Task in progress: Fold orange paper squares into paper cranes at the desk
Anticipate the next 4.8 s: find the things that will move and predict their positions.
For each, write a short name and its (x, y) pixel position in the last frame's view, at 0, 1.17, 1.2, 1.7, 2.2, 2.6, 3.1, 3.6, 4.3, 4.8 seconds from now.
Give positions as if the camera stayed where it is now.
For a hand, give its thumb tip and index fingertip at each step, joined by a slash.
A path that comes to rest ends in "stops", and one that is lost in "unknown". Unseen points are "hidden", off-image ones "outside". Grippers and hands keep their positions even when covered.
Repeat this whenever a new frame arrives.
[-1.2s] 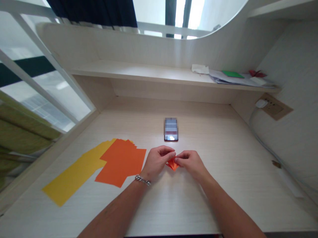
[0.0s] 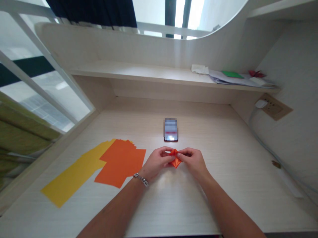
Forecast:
left hand: (176, 158)/(176, 152) (176, 156)/(175, 151) (176, 156)/(176, 151) (172, 149)/(176, 149) (175, 155)/(178, 152) (175, 158)/(178, 153) (175, 159)/(178, 155) (176, 157)/(179, 153) (177, 155)/(180, 154) (176, 153)/(179, 154)

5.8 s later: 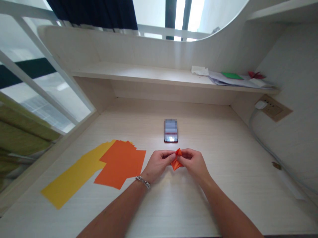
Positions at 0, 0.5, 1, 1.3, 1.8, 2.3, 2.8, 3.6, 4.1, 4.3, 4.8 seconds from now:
partly folded orange origami paper: (177, 160) (177, 162) (175, 161) (177, 163) (177, 165) (176, 167) (177, 168) (178, 166) stops
left hand: (177, 155)/(180, 153) (178, 157)/(181, 155) (176, 155)/(178, 155) (179, 158)/(179, 157) (178, 159)/(178, 160) (179, 159)/(180, 161) (180, 162)/(180, 165) (179, 161)/(181, 162) (177, 157)/(179, 156) stops

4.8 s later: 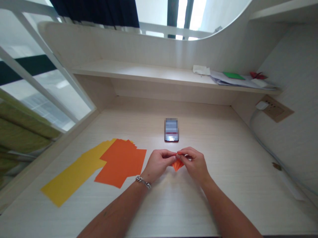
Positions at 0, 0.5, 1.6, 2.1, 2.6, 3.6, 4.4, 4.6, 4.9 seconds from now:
partly folded orange origami paper: (177, 163) (177, 159) (177, 158) (177, 159) (178, 155) (180, 157) (180, 154) (179, 150) (182, 153)
left hand: (178, 157)/(179, 156) (177, 156)/(179, 151) (175, 157)/(177, 154) (177, 157)/(176, 151) (181, 161)/(177, 154) (178, 156)/(178, 159) (175, 156)/(177, 149) (175, 153)/(175, 152) (176, 154)/(178, 153)
right hand: (179, 156)/(177, 155) (178, 155)/(177, 151) (181, 154)/(178, 152) (178, 157)/(178, 154) (181, 154)/(184, 152) (180, 153)/(180, 155) (182, 152)/(184, 148) (184, 149)/(182, 152) (184, 149)/(182, 150)

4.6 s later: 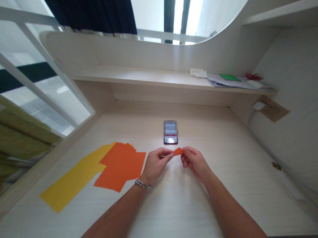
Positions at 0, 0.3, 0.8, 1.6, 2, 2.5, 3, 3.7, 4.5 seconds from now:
partly folded orange origami paper: (178, 152) (181, 155) (181, 156) (178, 157) (174, 154) (170, 154) (173, 161) (172, 162) (173, 164)
left hand: (173, 156)/(174, 154) (175, 157)/(177, 155) (175, 158)/(177, 155) (177, 159)/(177, 152) (174, 157)/(173, 148) (174, 158)/(173, 150) (177, 162)/(177, 154) (177, 158)/(176, 157) (174, 161)/(173, 157)
right hand: (183, 151)/(180, 154) (182, 151)/(181, 152) (181, 152)/(179, 152) (179, 153)/(181, 152) (174, 163)/(173, 153) (175, 162)/(171, 156) (179, 155)/(177, 154) (178, 157)/(177, 157) (179, 158)/(178, 160)

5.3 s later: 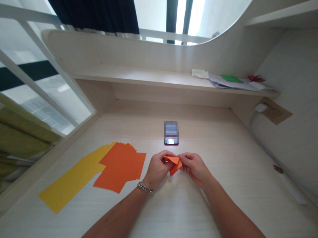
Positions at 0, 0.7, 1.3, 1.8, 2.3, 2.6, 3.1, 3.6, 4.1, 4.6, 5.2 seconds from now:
left hand: (175, 161)/(177, 158) (175, 160)/(178, 156) (176, 158)/(179, 154) (171, 159)/(174, 155) (171, 163)/(177, 153) (172, 156)/(174, 153) (173, 157)/(175, 154) (177, 159)/(177, 151) stops
right hand: (181, 156)/(177, 160) (180, 156)/(177, 160) (180, 155)/(178, 159) (175, 161)/(173, 156) (181, 161)/(176, 157) (176, 158)/(172, 156) (176, 160)/(174, 156) (177, 158)/(174, 155) (176, 161)/(173, 155) (178, 158)/(174, 154) (179, 158)/(175, 154)

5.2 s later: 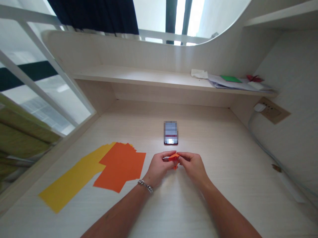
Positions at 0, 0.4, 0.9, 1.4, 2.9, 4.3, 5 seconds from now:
left hand: (179, 161)/(178, 152) (180, 164)/(178, 152) (180, 163)/(179, 152) (181, 169)/(180, 152) (177, 159)/(179, 155) (176, 157)/(178, 157) (177, 157)/(176, 160)

